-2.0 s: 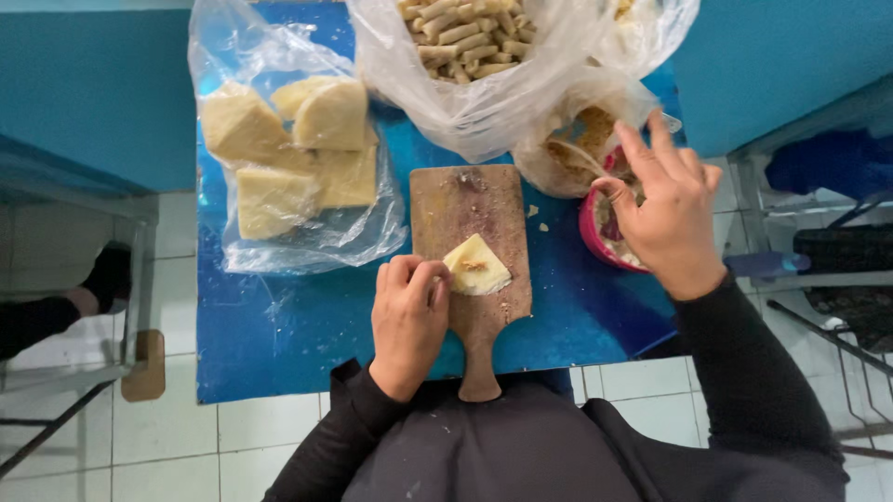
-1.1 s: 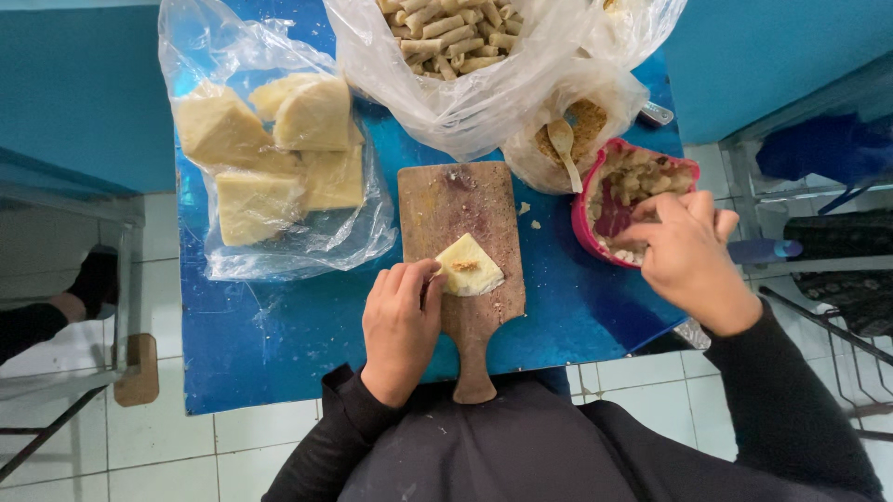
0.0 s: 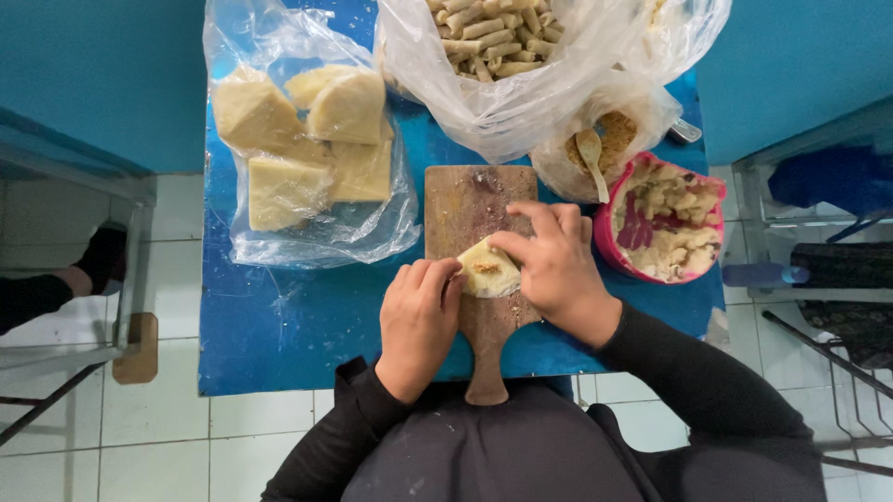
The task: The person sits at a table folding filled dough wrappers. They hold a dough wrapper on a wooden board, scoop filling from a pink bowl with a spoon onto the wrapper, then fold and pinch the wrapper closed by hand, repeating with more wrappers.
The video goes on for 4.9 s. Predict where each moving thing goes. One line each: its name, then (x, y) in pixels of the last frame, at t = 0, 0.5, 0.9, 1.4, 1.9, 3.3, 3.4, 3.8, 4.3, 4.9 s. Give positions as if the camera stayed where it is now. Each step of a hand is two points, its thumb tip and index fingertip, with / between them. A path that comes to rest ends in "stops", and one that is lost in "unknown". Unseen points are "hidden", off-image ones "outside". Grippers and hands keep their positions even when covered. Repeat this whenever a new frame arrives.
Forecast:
left hand: (461, 278)/(456, 268) (461, 277)/(455, 267) (460, 278)/(454, 269) (460, 277)/(453, 268) (461, 278)/(453, 267) (478, 267)/(475, 249) (471, 269)/(476, 245) (475, 269)/(479, 249) (478, 274)/(484, 258) (475, 276)/(481, 261)
right hand: (531, 262)/(493, 244) (534, 263)/(493, 237) (529, 257)/(487, 230) (555, 268)/(515, 253) (615, 271)/(595, 243) (546, 302)/(504, 270) (548, 303)/(504, 274) (520, 281)/(525, 277) (511, 279)/(515, 275) (501, 282)/(500, 264)

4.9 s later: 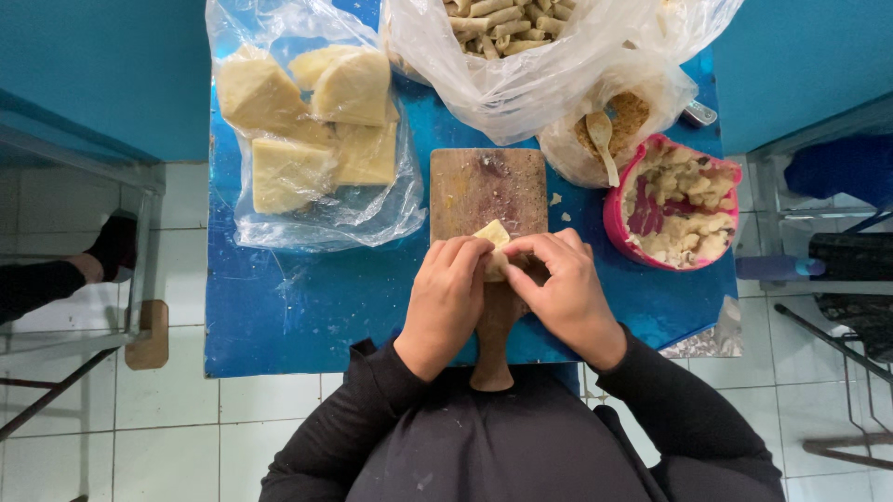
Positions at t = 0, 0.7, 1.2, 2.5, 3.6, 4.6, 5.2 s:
left hand: (481, 263)/(487, 248) (490, 269)/(491, 257) (495, 266)/(494, 256) (496, 269)/(492, 257) (481, 265)/(488, 247) (478, 271)/(483, 253) (469, 281)/(484, 264)
right hand: (507, 270)/(507, 251) (517, 255)/(517, 241) (513, 259)/(516, 242) (524, 260)/(525, 242) (507, 271)/(501, 260) (501, 252)/(506, 252) (511, 268)/(498, 255)

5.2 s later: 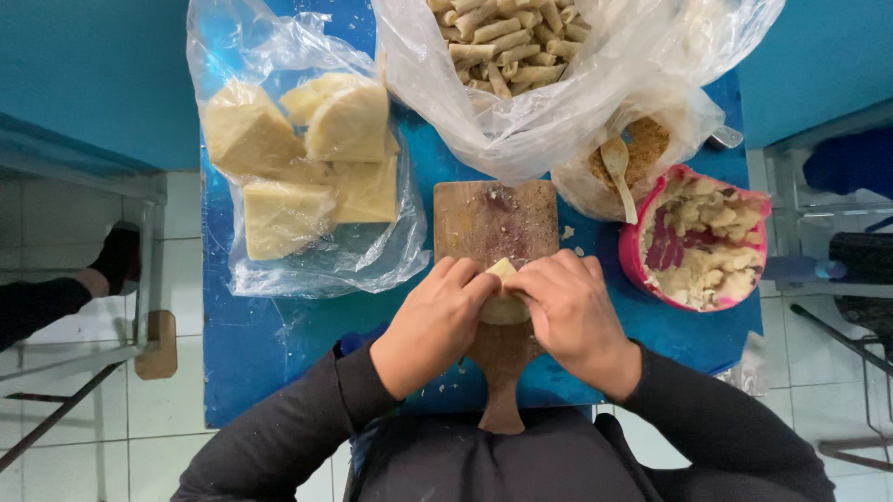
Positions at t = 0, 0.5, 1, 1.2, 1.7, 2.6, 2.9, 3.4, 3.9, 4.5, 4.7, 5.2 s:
pale yellow dough wrapper: (502, 275) (500, 275) (502, 274) (504, 269) (499, 264) (512, 256) (552, 157) hidden hidden hidden hidden hidden
left hand: (476, 309)/(492, 292) (478, 307)/(496, 286) (474, 305)/(491, 284) (475, 298)/(491, 274) (481, 285)/(494, 253) (496, 256)/(500, 240) (506, 275)/(490, 264) (482, 290)/(468, 278) (478, 288)/(469, 268) (467, 295)/(458, 278) (471, 294)/(456, 276) (470, 289)/(460, 283)
right hand: (520, 295)/(507, 283) (510, 287)/(514, 283) (512, 287)/(507, 282) (511, 281)/(513, 275) (513, 273)/(507, 257) (521, 272)/(520, 248) (571, 184)/(574, 155) (635, 290)/(666, 233) (611, 291)/(650, 240) (638, 308)/(660, 279) (637, 307)/(660, 285) (563, 302)/(530, 265)

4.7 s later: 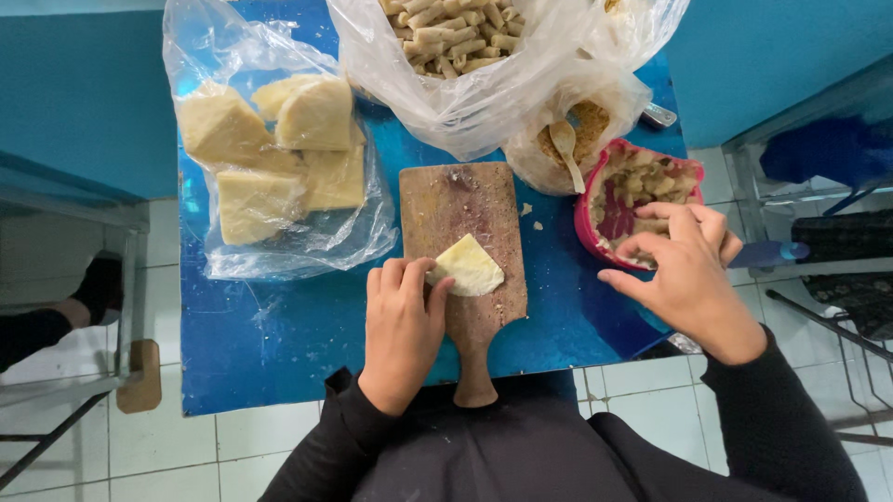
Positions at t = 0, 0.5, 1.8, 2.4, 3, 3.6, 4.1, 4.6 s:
small cream spoon: (565, 146) (565, 146) (565, 146) (565, 146) (564, 143) (589, 127) (599, 127) (603, 131)
right hand: (606, 285)/(625, 263) (534, 283)/(499, 249) (542, 298)/(493, 274) (543, 290)/(505, 262) (588, 164)/(583, 160) (611, 105)/(610, 101) (646, 99)/(632, 107) (662, 110)/(647, 115)

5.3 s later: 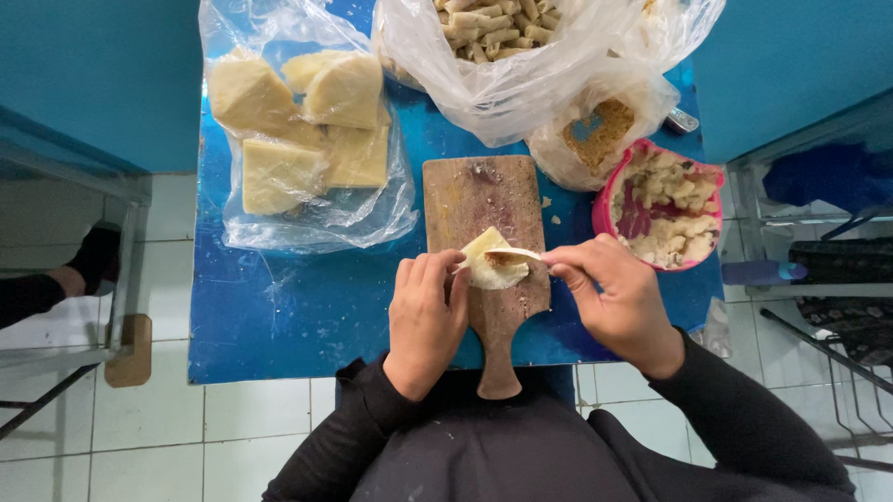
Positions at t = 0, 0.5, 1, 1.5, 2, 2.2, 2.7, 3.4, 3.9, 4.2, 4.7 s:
small cream spoon: (516, 255) (552, 219) (596, 150) stops
left hand: (465, 273)/(460, 259) (474, 275)/(471, 260) (481, 280)/(490, 251) (484, 280)/(489, 252) (475, 292)/(490, 252) (474, 287)/(493, 250) (485, 271)/(495, 250) (478, 291)/(491, 273) (484, 278)/(488, 266) (476, 274)/(484, 268) (490, 288)/(485, 268)
right hand: (555, 270)/(550, 257) (607, 222)/(598, 216) (586, 218)/(588, 185) (522, 277)/(529, 270) (522, 277)/(528, 252) (517, 275)/(523, 250) (521, 282)/(526, 274) (511, 297)/(507, 272) (508, 280)/(509, 272) stops

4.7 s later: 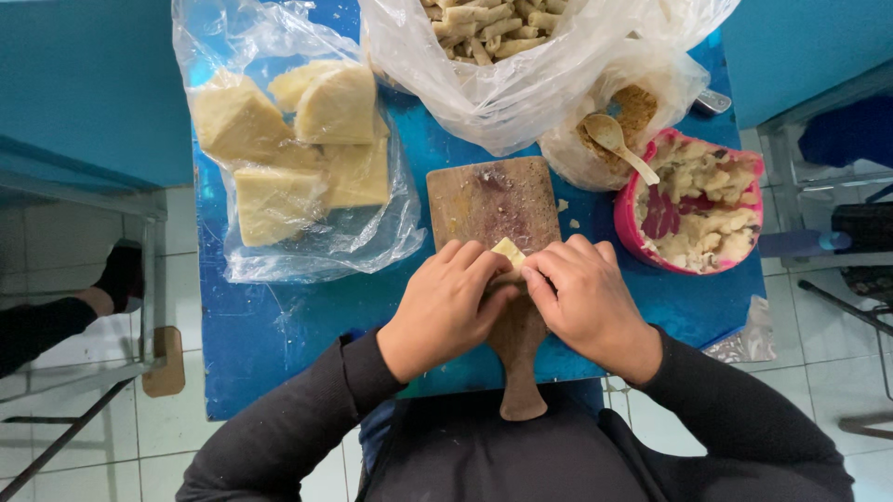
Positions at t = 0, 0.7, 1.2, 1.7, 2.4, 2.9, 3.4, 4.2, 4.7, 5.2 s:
pale yellow dough wrapper: (509, 261) (510, 255) (504, 257) (506, 255) (508, 253) (502, 250) (499, 243) (533, 78) hidden hidden
left hand: (508, 294)/(501, 274) (498, 272)/(496, 267) (494, 271)/(493, 255) (497, 289)/(498, 272) (493, 277)/(496, 267) (486, 270)/(493, 255) (479, 258)/(494, 234) (490, 256)/(490, 216) (493, 261)/(495, 238) (492, 261)/(490, 243)
right hand: (527, 277)/(527, 271) (518, 268)/(523, 253) (519, 277)/(517, 264) (530, 287)/(513, 265) (520, 281)/(514, 266) (515, 261)/(516, 257) (523, 262)/(504, 237) (583, 103)/(567, 63) (714, 186)/(682, 179) (692, 210)/(657, 203)

